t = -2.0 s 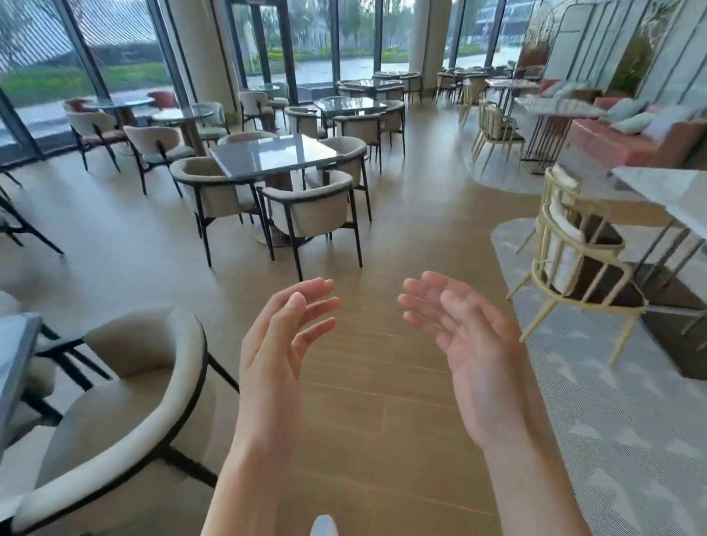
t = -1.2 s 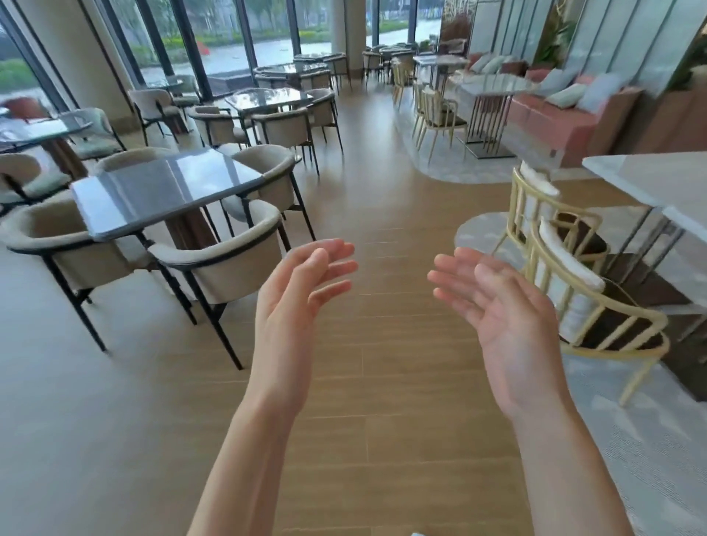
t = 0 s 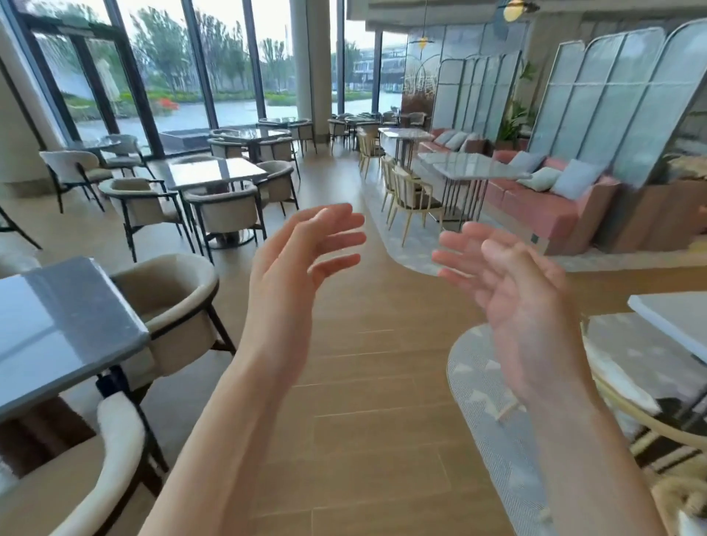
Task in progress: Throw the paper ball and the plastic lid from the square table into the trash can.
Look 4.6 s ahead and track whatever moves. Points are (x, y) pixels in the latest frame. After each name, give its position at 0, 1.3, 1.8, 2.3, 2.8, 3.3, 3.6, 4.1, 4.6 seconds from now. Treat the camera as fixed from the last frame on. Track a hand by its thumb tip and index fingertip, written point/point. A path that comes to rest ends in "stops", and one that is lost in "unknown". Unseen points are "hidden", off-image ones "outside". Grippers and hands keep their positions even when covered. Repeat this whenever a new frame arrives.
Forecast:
left hand: (328, 222)/(355, 215) (303, 97)/(304, 93) (263, 88)/(262, 88) (269, 96)/(268, 96) (316, 92)/(318, 93) (340, 90)/(343, 89) (346, 92)/(349, 91) (344, 89)/(347, 89) (336, 88)/(337, 87)
right hand: (486, 249)/(464, 234) (318, 96)/(317, 90) (274, 88)/(268, 86) (276, 97)/(272, 96) (328, 95)/(329, 93) (355, 92)/(357, 91) (360, 95)/(362, 94) (358, 92)/(358, 91) (344, 91)/(344, 89)

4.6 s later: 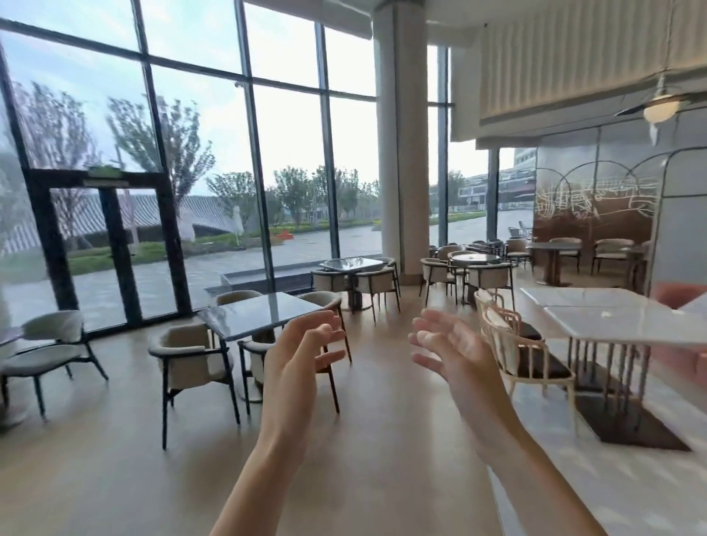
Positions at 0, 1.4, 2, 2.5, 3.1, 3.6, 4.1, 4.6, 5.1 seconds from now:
white crumpled paper ball: hidden (601, 312) (601, 312) (601, 312) (601, 312) (604, 312) (616, 324) (650, 309) (660, 312)
left hand: (324, 331)/(339, 316) (494, 260)/(498, 258) (592, 259)/(596, 258) (605, 266)/(609, 266) (615, 285)/(618, 286) (610, 305)/(607, 307) (619, 316)/(618, 318) (652, 304)/(654, 300) (664, 305)/(665, 305)
right hand: (422, 334)/(418, 316) (514, 256)/(514, 254) (614, 261)/(614, 260) (637, 271)/(637, 271) (637, 281)/(637, 282) (628, 288)/(628, 289) (636, 297)/(636, 298) (671, 302)/(671, 302) (674, 312)/(671, 312)

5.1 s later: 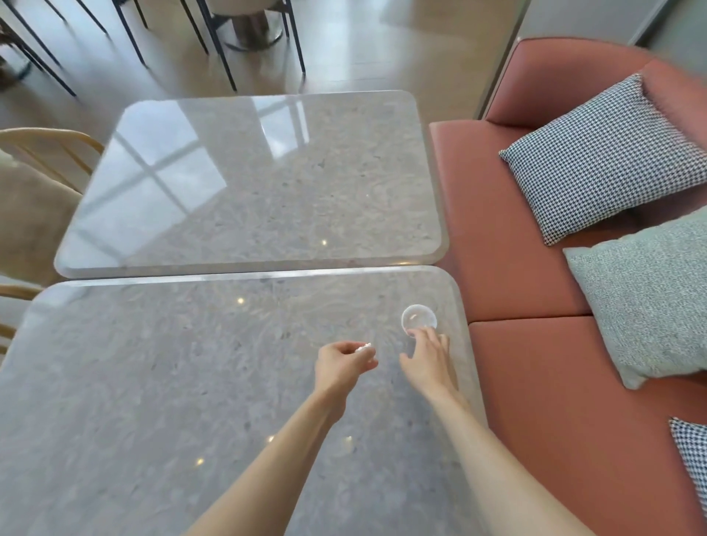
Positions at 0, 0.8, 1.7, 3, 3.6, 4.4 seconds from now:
white crumpled paper ball: (366, 348) (350, 337) outside hidden hidden hidden
round translucent plastic lid: (419, 320) (401, 343) outside hidden hidden hidden
left hand: (372, 352)/(373, 356) (351, 339)/(349, 336) outside unknown
right hand: (406, 352)/(410, 329) (389, 352)/(402, 314) outside unknown

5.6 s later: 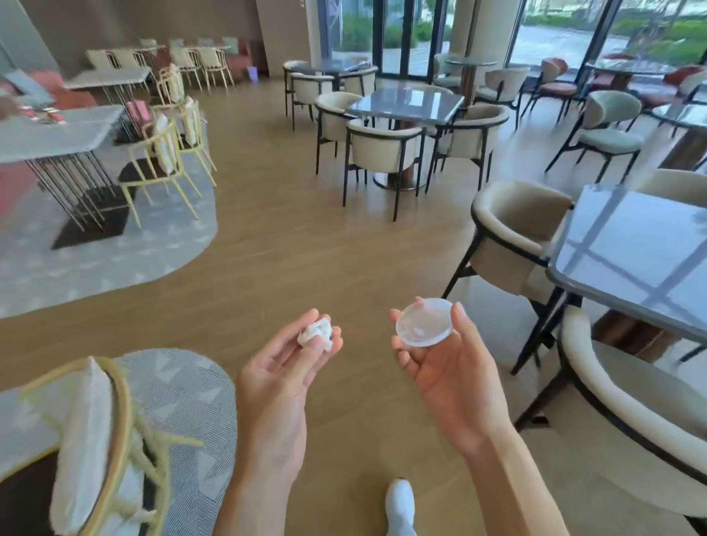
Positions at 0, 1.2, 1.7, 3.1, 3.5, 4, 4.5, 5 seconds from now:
white crumpled paper ball: (317, 333) (248, 105) (255, 81) (251, 54) (246, 48) (235, 37) (240, 38) (236, 34)
round translucent plastic lid: (425, 322) (278, 101) (279, 81) (268, 56) (264, 51) (252, 43) (254, 42) (250, 37)
left hand: (321, 340)/(315, 316) (247, 105)/(247, 103) (254, 81)/(255, 80) (250, 53)/(251, 54) (245, 47)/(245, 47) (235, 37)/(234, 37) (240, 38)/(239, 37) (236, 34)/(236, 33)
right hand: (448, 305)/(409, 304) (282, 90)/(275, 100) (283, 73)/(276, 80) (271, 51)/(266, 55) (266, 46)/(262, 51) (254, 39)/(250, 43) (255, 38)/(253, 41) (252, 34)/(249, 36)

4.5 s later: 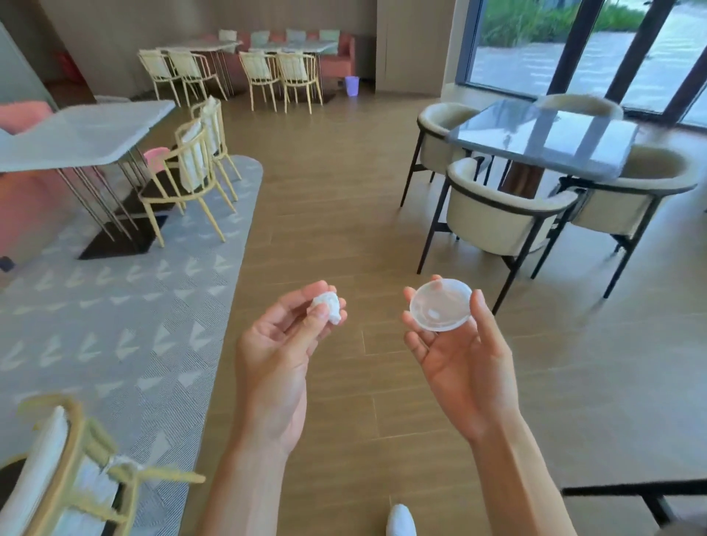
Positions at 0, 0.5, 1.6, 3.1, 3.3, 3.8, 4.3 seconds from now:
white crumpled paper ball: (328, 306) (322, 146) (348, 48) (315, 12) (307, 13) (281, 14) (269, 16)
round translucent plastic lid: (441, 305) (392, 152) (369, 59) (329, 13) (321, 15) (295, 16) (280, 20)
left hand: (326, 308)/(325, 288) (322, 147)/(319, 140) (348, 49)/(348, 45) (315, 12)/(314, 10) (307, 13)/(306, 11) (280, 14)/(279, 12) (268, 16)/(268, 15)
right hand: (466, 289)/(425, 280) (403, 140)/(384, 145) (374, 51)/(366, 57) (333, 7)/(326, 11) (324, 9)/(318, 13) (297, 11)/(292, 14) (282, 15)/(276, 19)

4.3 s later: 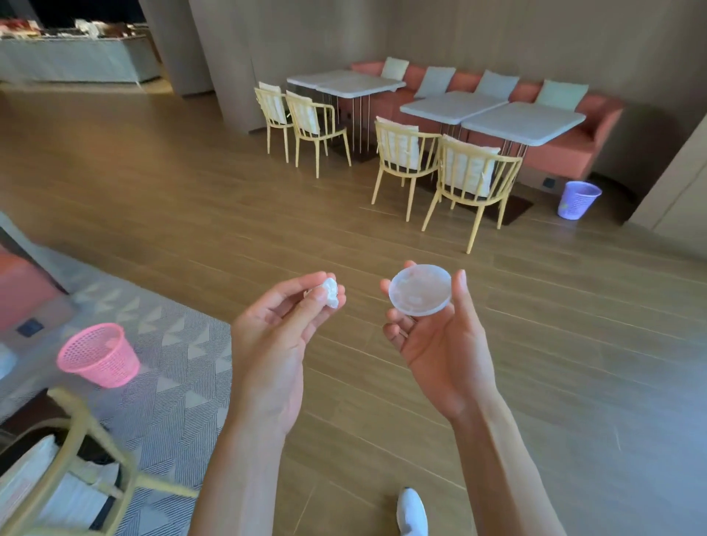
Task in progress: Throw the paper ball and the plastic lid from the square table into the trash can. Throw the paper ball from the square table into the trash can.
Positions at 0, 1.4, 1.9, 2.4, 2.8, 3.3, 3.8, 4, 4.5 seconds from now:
white crumpled paper ball: (327, 292) (206, 120) (137, 101) (27, 123) outside (5, 253) (73, 321) (71, 318) (66, 311)
round translucent plastic lid: (420, 290) (230, 117) (153, 101) (57, 119) (0, 163) (8, 244) (75, 316) (91, 329) hidden
left hand: (323, 292)/(324, 280) (209, 118)/(206, 112) (138, 105)/(136, 101) (31, 126)/(20, 123) outside (8, 254)/(3, 252) (70, 321)/(68, 322) (88, 334)/(86, 334) (55, 319)/(52, 322)
right hand: (450, 269)/(398, 267) (234, 105)/(223, 117) (156, 91)/(144, 101) (53, 105)/(42, 122) outside (2, 245)/(6, 250) (75, 316)/(77, 318) (90, 327)/(91, 330) (46, 310)/(45, 316)

